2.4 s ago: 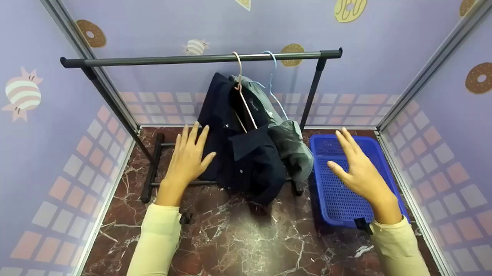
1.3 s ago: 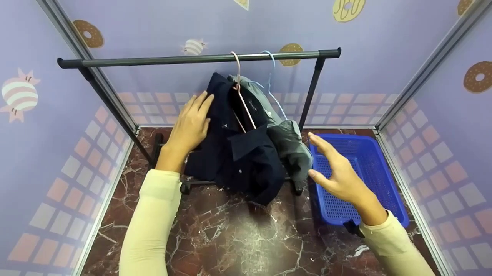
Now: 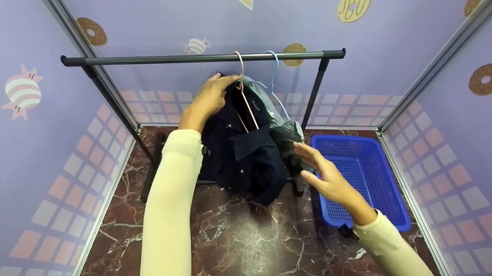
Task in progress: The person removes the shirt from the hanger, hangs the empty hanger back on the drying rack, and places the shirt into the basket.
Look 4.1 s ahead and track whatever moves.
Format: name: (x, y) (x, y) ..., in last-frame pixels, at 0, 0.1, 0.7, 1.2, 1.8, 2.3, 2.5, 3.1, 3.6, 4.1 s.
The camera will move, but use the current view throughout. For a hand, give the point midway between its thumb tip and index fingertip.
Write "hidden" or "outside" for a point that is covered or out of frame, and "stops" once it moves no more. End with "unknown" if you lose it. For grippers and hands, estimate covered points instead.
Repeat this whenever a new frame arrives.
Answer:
navy blue shirt: (240, 150) (240, 150) (243, 148) (242, 149) (245, 150) (245, 155) (246, 156) (253, 160) (257, 161) (259, 162)
pink wire hanger: (244, 103) (244, 104) (246, 102) (246, 100) (255, 114) (262, 126) (263, 127) (266, 129) (269, 132) (271, 133)
left hand: (229, 81) (230, 82) (230, 84) (231, 82) (239, 94) (239, 104) (241, 108) (244, 114) (251, 119) (258, 120)
right hand: (296, 155) (296, 155) (298, 153) (301, 149) (297, 146) (293, 147) (298, 145) (310, 143) stops

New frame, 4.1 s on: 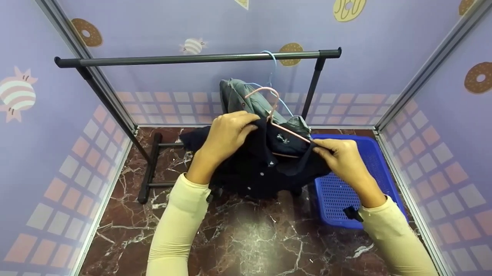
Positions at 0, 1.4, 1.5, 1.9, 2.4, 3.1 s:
pink wire hanger: (268, 133) (261, 136) (262, 136) (263, 136) (260, 135) (254, 134)
left hand: (255, 120) (253, 123) (254, 123) (255, 124) (252, 123) (245, 121)
right hand: (310, 142) (320, 143) (320, 144) (315, 144) (313, 149) (327, 149)

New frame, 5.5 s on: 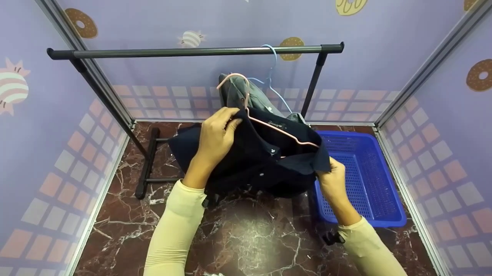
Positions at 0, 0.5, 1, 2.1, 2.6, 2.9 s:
right hand: (308, 158) (310, 155) (333, 145) (315, 129) (311, 128) (317, 126)

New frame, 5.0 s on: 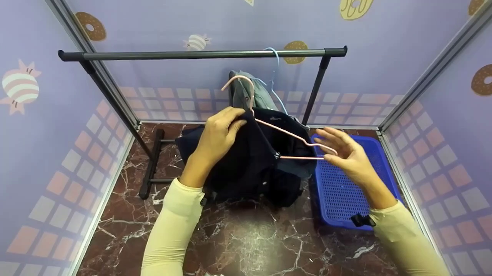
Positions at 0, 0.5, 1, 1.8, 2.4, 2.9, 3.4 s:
navy blue shirt: (250, 159) (250, 160) (248, 162) (247, 162) (247, 165) (244, 166) (242, 169)
pink wire hanger: (253, 131) (256, 132) (256, 133) (256, 134) (270, 132) (281, 132) (292, 134)
left hand: (244, 114) (246, 115) (246, 116) (242, 118) (237, 120) (226, 120) (220, 126)
right hand: (320, 140) (309, 149) (304, 150) (307, 150) (322, 150) (330, 151) (343, 153)

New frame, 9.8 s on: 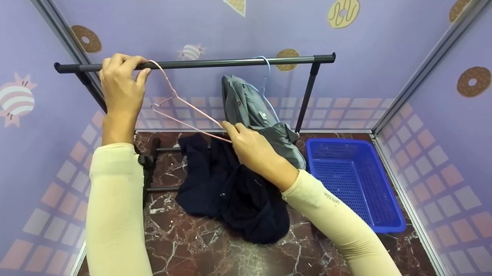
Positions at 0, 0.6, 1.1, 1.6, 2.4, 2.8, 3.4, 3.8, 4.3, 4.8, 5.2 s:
left hand: (148, 62) (148, 62) (148, 63) (136, 83) (158, 137) (185, 148) (210, 158) (217, 168) (219, 180) (215, 183) (214, 179)
right hand: (228, 128) (227, 141) (242, 150) (251, 161) (258, 180) (258, 187) (255, 193) stops

